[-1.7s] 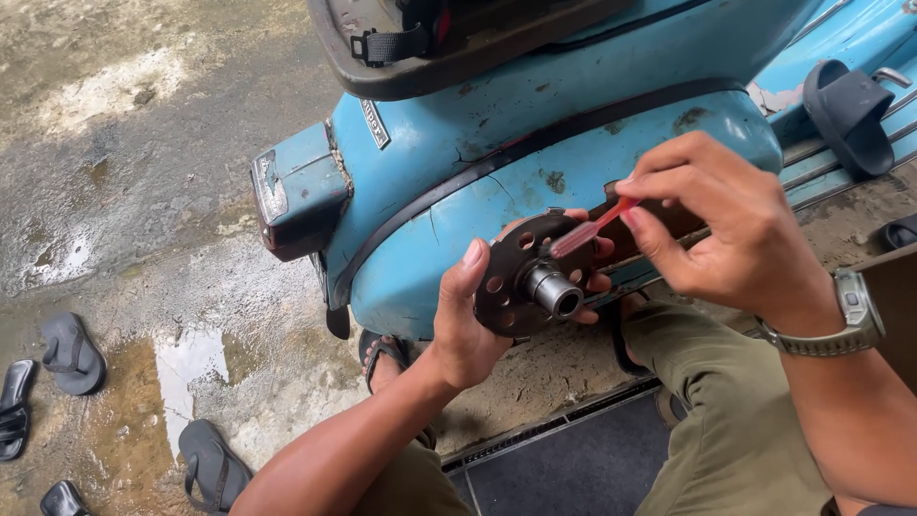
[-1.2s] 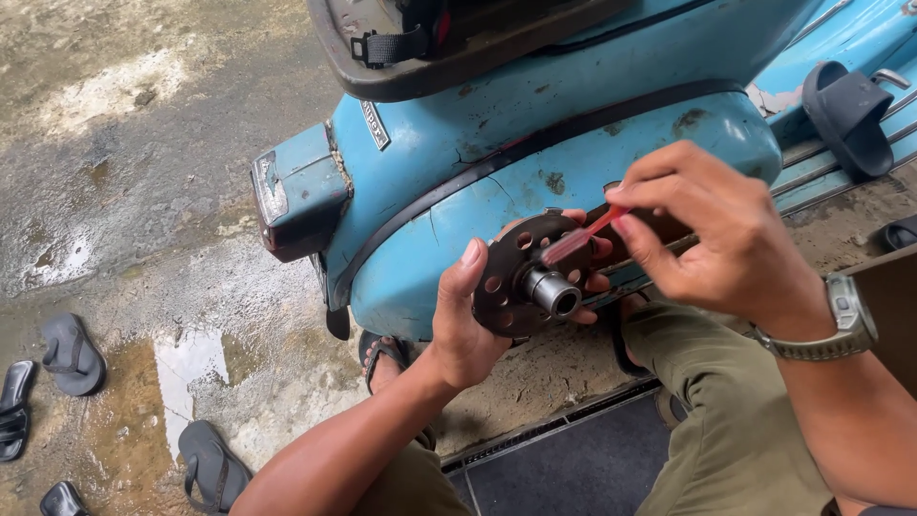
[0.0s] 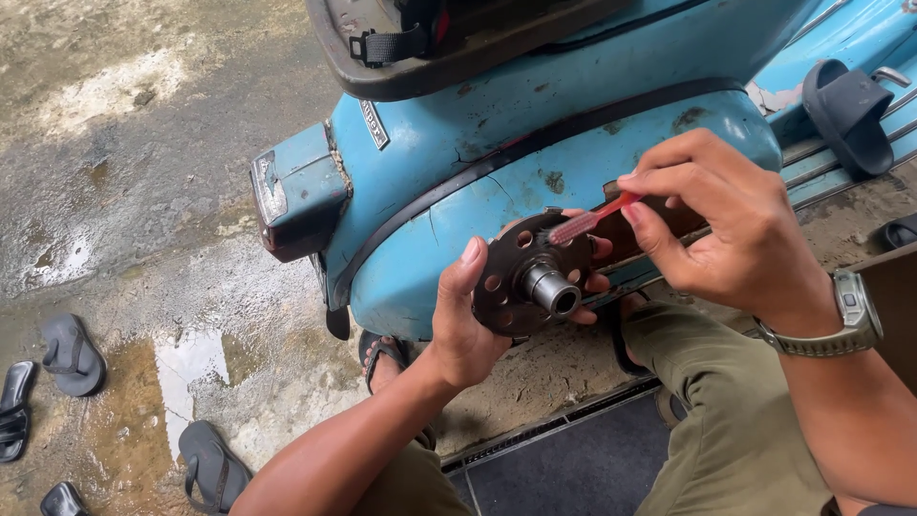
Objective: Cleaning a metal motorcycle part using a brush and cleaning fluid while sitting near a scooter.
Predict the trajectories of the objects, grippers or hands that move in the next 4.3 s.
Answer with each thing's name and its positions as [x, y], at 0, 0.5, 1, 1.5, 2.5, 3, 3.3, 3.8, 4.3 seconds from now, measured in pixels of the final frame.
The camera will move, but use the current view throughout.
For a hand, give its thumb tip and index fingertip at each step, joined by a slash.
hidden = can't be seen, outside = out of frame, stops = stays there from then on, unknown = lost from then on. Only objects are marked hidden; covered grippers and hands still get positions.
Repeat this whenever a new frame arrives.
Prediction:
red toothbrush: [612, 208] [599, 223] [597, 225] [598, 226] [604, 216] [600, 222] [604, 217] [597, 228] [594, 230]
right hand: [631, 205]/[627, 185] [618, 221]/[620, 200] [618, 220]/[616, 200] [616, 223]/[615, 201] [624, 212]/[622, 196] [619, 219]/[621, 202] [623, 212]/[623, 196] [616, 221]/[617, 203] [615, 223]/[612, 206]

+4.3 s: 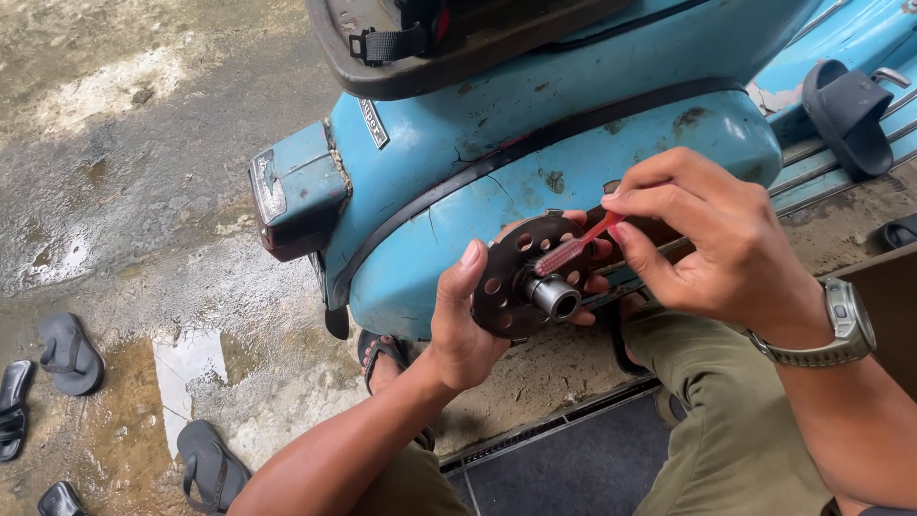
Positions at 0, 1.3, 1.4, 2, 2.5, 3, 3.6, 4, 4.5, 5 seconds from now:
red toothbrush: [595, 231] [608, 215] [595, 231] [598, 227] [594, 231] [595, 229] [596, 227] stops
right hand: [616, 223]/[613, 207] [626, 210]/[626, 192] [614, 224]/[613, 206] [616, 222]/[614, 204] [615, 223]/[613, 206] [614, 223]/[612, 206] [614, 222]/[612, 205] [623, 209]/[621, 193] [623, 211]/[620, 195] [618, 216]/[616, 199]

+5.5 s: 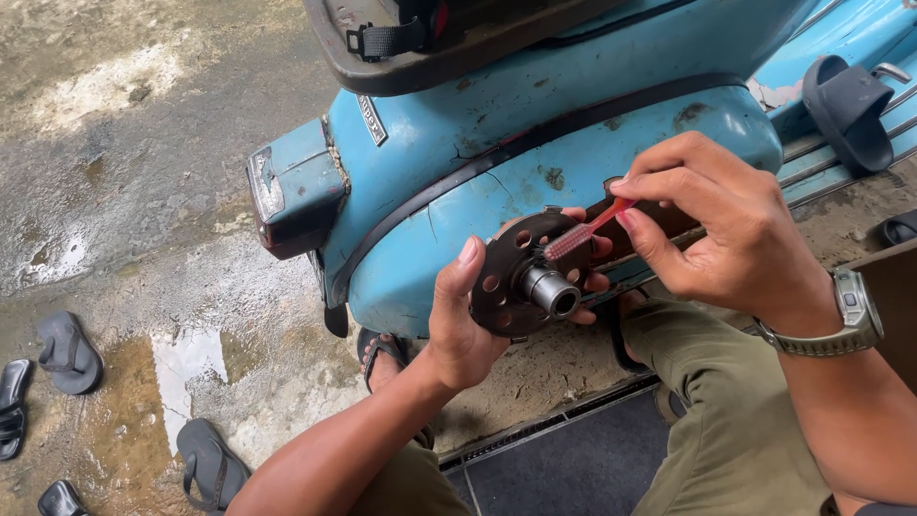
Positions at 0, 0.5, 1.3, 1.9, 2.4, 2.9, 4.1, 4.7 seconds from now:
perforated metal disc with shaft: [530, 274] [528, 274] [531, 274] [535, 275] [545, 282] [553, 293] stops
red toothbrush: [603, 216] [602, 219] [608, 215] [609, 201] [593, 230] [602, 230] [603, 233] [601, 242]
left hand: [479, 240]/[579, 216] [476, 239]/[577, 214] [477, 242]/[578, 215] [485, 230]/[586, 218] [504, 228]/[593, 234] [519, 239]/[604, 253] [534, 236]/[613, 248] [538, 239]/[608, 256]
right hand: [626, 209]/[621, 191] [621, 210]/[619, 191] [628, 207]/[626, 189] [629, 198]/[631, 181] [611, 225]/[609, 211] [624, 224]/[620, 208] [625, 226]/[618, 210] [622, 231]/[614, 216]

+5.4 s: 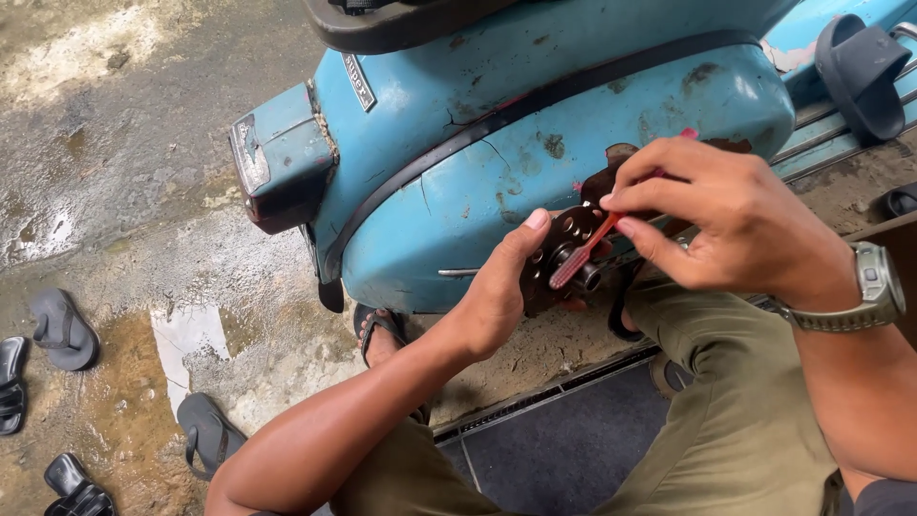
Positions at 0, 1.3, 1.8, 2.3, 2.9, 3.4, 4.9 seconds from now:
red toothbrush: [603, 229] [610, 207] stops
left hand: [539, 208]/[608, 223] [533, 207]/[601, 229] [534, 207]/[600, 226] [533, 207]/[600, 232] [532, 205]/[596, 226] [526, 206]/[589, 218] [520, 203]/[592, 207]
right hand: [625, 221]/[615, 207] [631, 195]/[623, 181] [625, 204]/[617, 190] [619, 211]/[608, 195] [616, 211]/[610, 193] [618, 209]/[611, 194] [623, 203]/[612, 185]

